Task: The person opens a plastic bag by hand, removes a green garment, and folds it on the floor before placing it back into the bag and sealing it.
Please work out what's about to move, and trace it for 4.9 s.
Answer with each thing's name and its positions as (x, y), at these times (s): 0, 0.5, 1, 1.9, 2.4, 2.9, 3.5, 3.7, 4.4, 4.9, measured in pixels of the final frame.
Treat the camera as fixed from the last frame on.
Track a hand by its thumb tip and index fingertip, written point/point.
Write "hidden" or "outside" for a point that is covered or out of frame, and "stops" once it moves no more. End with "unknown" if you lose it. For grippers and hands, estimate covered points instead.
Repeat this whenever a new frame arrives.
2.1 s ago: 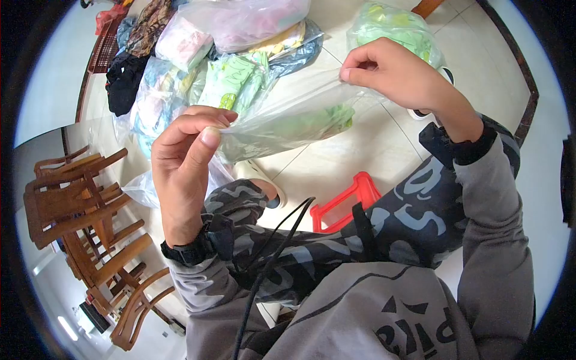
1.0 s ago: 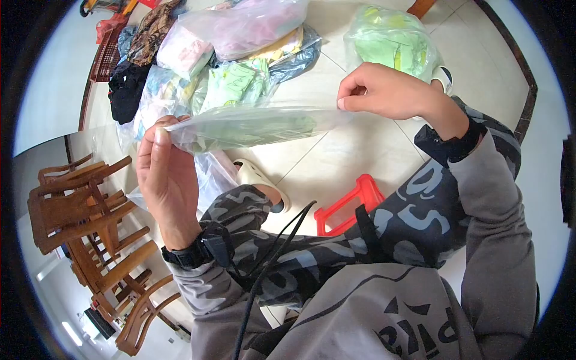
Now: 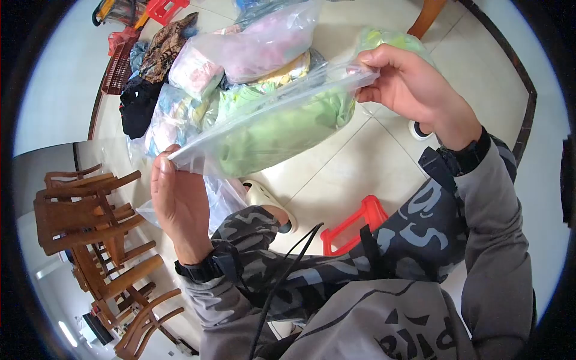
clear zip bag with green garment inside: (277, 124) (278, 97) (290, 110) (313, 130) (316, 180) (324, 176) (323, 178) (319, 175) (319, 171) (324, 173)
left hand: (158, 165)/(173, 149) (163, 168)/(173, 148) (188, 167)/(199, 154) (285, 133)/(239, 84) (318, 167)/(326, 150) (333, 161)/(335, 146) (326, 152)/(330, 143) (322, 149)/(323, 140) (320, 148)/(317, 139) (322, 158)/(318, 149)
right hand: (369, 53)/(353, 66) (382, 33)/(354, 29) (378, 37)/(362, 37) (341, 96)/(324, 101) (326, 132)/(312, 140) (331, 135)/(318, 141) (329, 131)/(319, 138) (328, 129)/(322, 130) (327, 127)/(328, 128) (321, 126)/(316, 139)

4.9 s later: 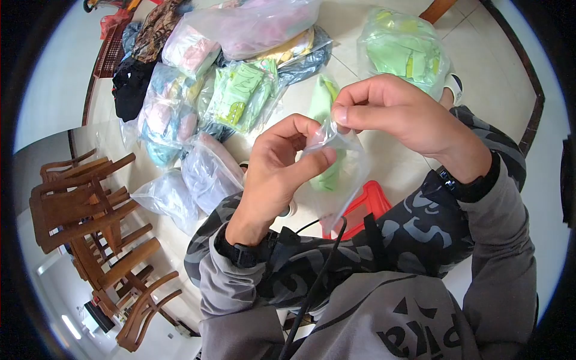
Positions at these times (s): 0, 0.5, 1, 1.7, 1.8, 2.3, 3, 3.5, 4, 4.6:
clear zip bag with green garment inside: (335, 171) (340, 173) (331, 176) (327, 186) (325, 187) (318, 194) (313, 195) (318, 193) (312, 197) (320, 198)
left hand: (333, 152)/(328, 141) (322, 138)/(331, 139) (323, 145)/(327, 140) (325, 146)/(332, 145) (325, 150)/(332, 149) (319, 157)/(331, 154) (311, 155)/(320, 148) (316, 154)/(324, 147) (309, 161)/(321, 152) (323, 173)/(331, 159)
right hand: (335, 116)/(326, 130) (338, 128)/(325, 146) (332, 138)/(333, 145) (332, 133)/(340, 145) (331, 134)/(341, 145) (331, 136)/(324, 153) (314, 130)/(314, 146) (321, 127)/(326, 144) (319, 135)/(317, 152) (332, 146)/(331, 156)

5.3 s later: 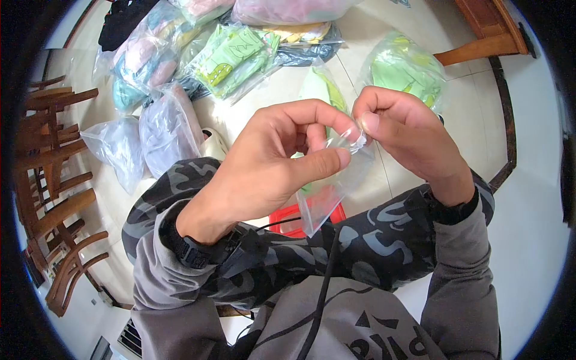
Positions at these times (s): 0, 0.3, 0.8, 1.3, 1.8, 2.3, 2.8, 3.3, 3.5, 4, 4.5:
clear zip bag with green garment inside: (329, 187) (334, 183) (331, 184) (330, 187) (331, 194) (334, 195) (336, 185) (327, 184) (338, 186) (334, 175) (332, 183)
left hand: (344, 164)/(347, 139) (343, 157)/(348, 132) (343, 164)/(350, 140) (346, 163)/(356, 140) (339, 174)/(355, 156) (338, 182)/(349, 165) (338, 172)/(350, 156) (321, 159)/(333, 145) (324, 160)/(338, 142) (326, 145)/(337, 133) (331, 145)/(330, 155)
right hand: (359, 117)/(355, 130) (364, 118)/(356, 125) (362, 124)/(357, 128) (362, 123)/(356, 129) (365, 133)/(354, 138) (362, 139)/(357, 146) (366, 112)/(356, 114) (355, 159)/(344, 156) (354, 155)/(345, 153) (349, 133)/(343, 142) (347, 147)/(343, 159)

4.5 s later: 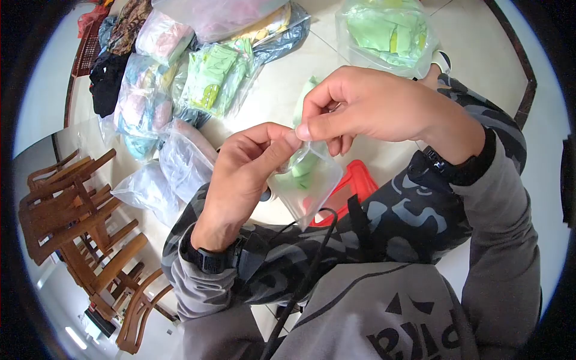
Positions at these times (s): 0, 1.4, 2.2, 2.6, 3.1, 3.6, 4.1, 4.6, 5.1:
clear zip bag with green garment inside: (305, 175) (313, 182) (308, 169) (299, 178) (275, 150) (348, 72) (283, 147) (330, 144) (266, 112)
left hand: (292, 136)/(300, 144) (284, 162)/(299, 140) (274, 122)/(297, 115) (280, 131)/(308, 127) (233, 100)/(251, 91) (210, 129)/(208, 102) (201, 138)/(198, 112) (210, 139)/(222, 123) (170, 157)/(182, 156)
right hand: (301, 134)/(310, 146) (291, 124)/(291, 144) (302, 102)/(298, 98) (326, 131)/(306, 126) (345, 105)/(342, 94) (478, 48)/(474, 39) (486, 151)/(486, 125) (497, 55)/(449, 28) (440, 1)/outside

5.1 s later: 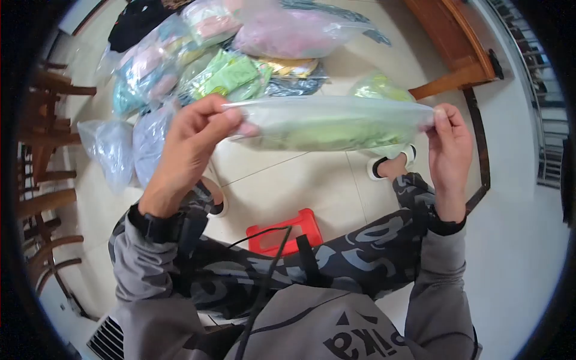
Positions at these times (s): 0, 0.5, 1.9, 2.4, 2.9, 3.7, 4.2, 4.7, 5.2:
clear zip bag with green garment inside: (328, 126) (309, 122) (318, 157) (319, 166) (318, 160) (332, 163) (333, 161) (330, 156) (321, 163)
left hand: (233, 111)/(240, 118) (206, 109)/(215, 107) (299, 143)/(302, 135) (305, 153)/(312, 142) (303, 148)/(316, 130) (304, 170)/(327, 158) (303, 175)/(324, 162) (291, 155)/(310, 142) (302, 147)/(313, 133)
right hand: (441, 112)/(430, 107) (405, 119)/(400, 111) (337, 155)/(338, 150) (338, 159)/(334, 152) (331, 162)/(319, 150) (345, 141)/(337, 151) (351, 142)/(348, 152) (356, 136)/(347, 148) (327, 163)/(327, 153)

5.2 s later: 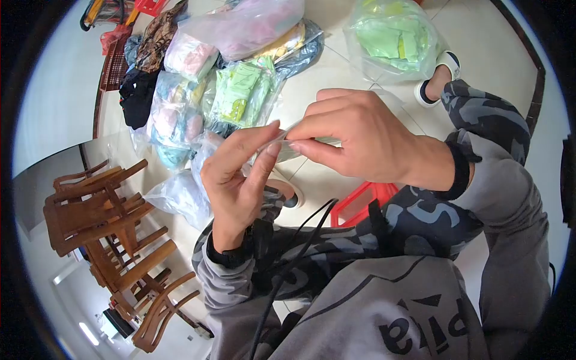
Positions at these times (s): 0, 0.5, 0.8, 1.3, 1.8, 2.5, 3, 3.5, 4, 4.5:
clear zip bag with green garment inside: (297, 148) (289, 154) (286, 157) (295, 149) (277, 146) (296, 146) (293, 148) (283, 146) (289, 158) (285, 149)
left hand: (272, 145)/(274, 126) (271, 147)/(269, 135) (272, 144)/(270, 128) (269, 143)/(269, 122) (264, 154)/(246, 119) (271, 149)/(277, 128) (265, 144)/(261, 133) (263, 145)/(262, 139) (270, 148)/(268, 143) (272, 150)/(268, 142)
right hand: (303, 146)/(296, 137) (294, 143)/(288, 136) (292, 147)/(277, 136) (297, 115)/(277, 139) (297, 121)/(272, 144) (301, 112)/(280, 140) (297, 118)/(276, 140) (301, 144)/(299, 134) (299, 141)/(301, 129) (300, 144)/(307, 136)

